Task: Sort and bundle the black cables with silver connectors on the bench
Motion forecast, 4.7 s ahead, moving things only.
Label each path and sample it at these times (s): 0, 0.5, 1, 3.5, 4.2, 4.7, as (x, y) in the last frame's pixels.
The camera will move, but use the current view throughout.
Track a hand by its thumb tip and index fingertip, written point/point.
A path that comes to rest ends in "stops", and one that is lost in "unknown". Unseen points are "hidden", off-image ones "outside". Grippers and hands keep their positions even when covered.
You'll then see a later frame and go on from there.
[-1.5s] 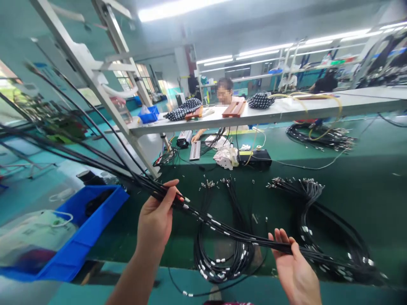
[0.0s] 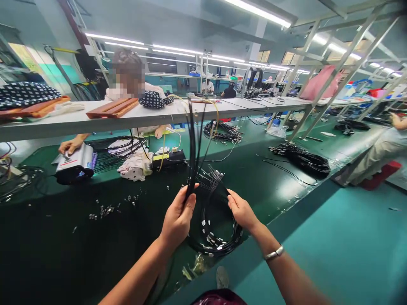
small bunch of black cables: (210, 249) (228, 238) (229, 236) hidden hidden hidden
left hand: (189, 201)/(190, 188) (213, 194)/(213, 193) (212, 196)/(209, 191) outside outside outside/(66, 304)
right hand: (229, 197)/(224, 191) (228, 200)/(223, 199) (227, 199)/(223, 197) (167, 289)/(169, 290) (166, 226)/(172, 224) (138, 277)/(153, 250)

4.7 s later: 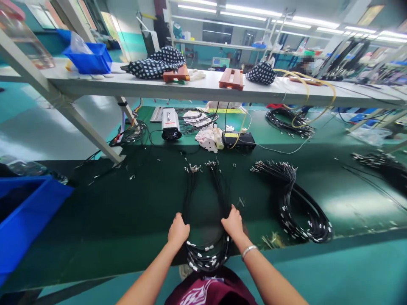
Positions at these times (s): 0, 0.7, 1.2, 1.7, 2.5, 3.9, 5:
U-shaped black cable bundle: (207, 257) (184, 238) (183, 234) (177, 241) stops
small bunch of black cables: hidden hidden hidden (185, 220) (197, 234) (191, 226) (191, 225)
left hand: (185, 221)/(180, 213) (171, 240)/(167, 231) (187, 244)/(191, 241) (183, 227)/(184, 228) (197, 241)/(195, 242) (190, 227)/(194, 233) (191, 224)/(187, 228)
right hand: (224, 218)/(232, 204) (225, 214)/(227, 209) (224, 211)/(227, 208) (204, 233)/(202, 234) (211, 226)/(212, 227) (196, 222)/(197, 220) (196, 225)/(197, 220)

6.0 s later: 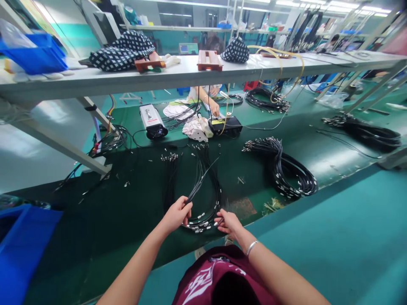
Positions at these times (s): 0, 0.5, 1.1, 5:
small bunch of black cables: (189, 199) (201, 210) (199, 227) hidden
left hand: (194, 203)/(192, 206) (198, 218)/(197, 213) (171, 210)/(176, 210) unknown
right hand: (220, 208)/(219, 211) (207, 175)/(205, 178) (199, 168)/(195, 170) unknown

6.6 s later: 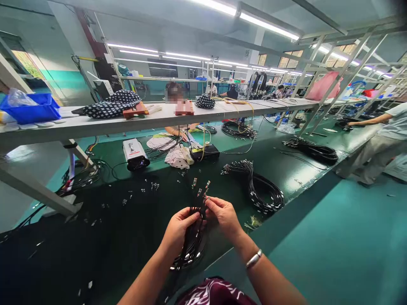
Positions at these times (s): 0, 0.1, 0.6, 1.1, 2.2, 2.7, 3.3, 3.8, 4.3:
small bunch of black cables: (193, 241) (193, 241) (187, 252) (188, 252) (188, 262) (192, 256) (196, 259) (197, 261) (195, 258)
left hand: (201, 215)/(201, 211) (202, 215)/(202, 212) (198, 214)/(200, 212) (201, 217)/(203, 216) (206, 220)/(207, 217) (213, 214)/(216, 213) (215, 218)/(220, 222) (216, 222)/(218, 228) (212, 220)/(220, 223)
right hand: (207, 201)/(203, 199) (207, 201)/(204, 199) (213, 197)/(211, 195) (210, 197)/(207, 194) (220, 198)/(217, 195) (220, 198)/(216, 196) (220, 203)/(216, 201) stops

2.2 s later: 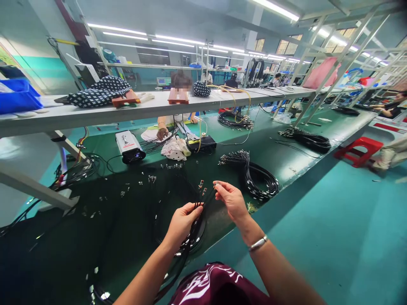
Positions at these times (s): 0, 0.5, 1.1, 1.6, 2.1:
small bunch of black cables: (188, 246) (192, 240) stops
left hand: (205, 207)/(205, 205) (211, 202)/(214, 201) (213, 205)/(218, 209) (214, 209)/(216, 214) (210, 207)/(218, 210)

